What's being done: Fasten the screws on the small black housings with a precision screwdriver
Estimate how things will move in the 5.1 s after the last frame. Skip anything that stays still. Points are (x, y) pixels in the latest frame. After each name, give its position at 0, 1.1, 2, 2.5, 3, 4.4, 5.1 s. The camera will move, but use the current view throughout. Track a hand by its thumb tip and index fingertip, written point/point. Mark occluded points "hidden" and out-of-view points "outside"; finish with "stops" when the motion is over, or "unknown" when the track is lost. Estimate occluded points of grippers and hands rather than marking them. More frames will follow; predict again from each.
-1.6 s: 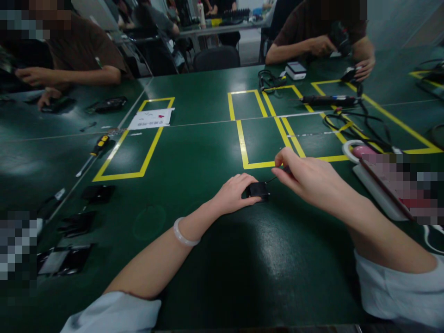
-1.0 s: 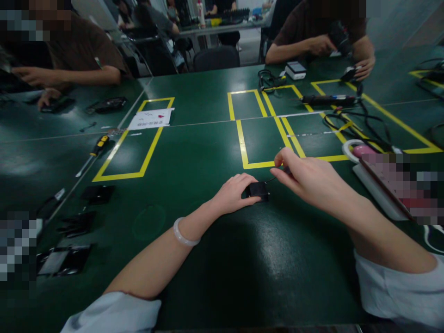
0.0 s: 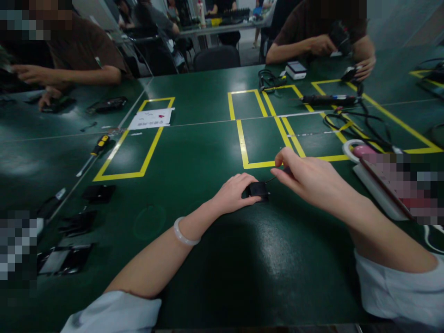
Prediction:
right hand: (274, 172)/(278, 166) (277, 171)/(278, 166) (273, 172)/(278, 166) (276, 171)/(277, 166) (278, 170)/(279, 162) (278, 162)/(283, 160) (279, 161)/(279, 160)

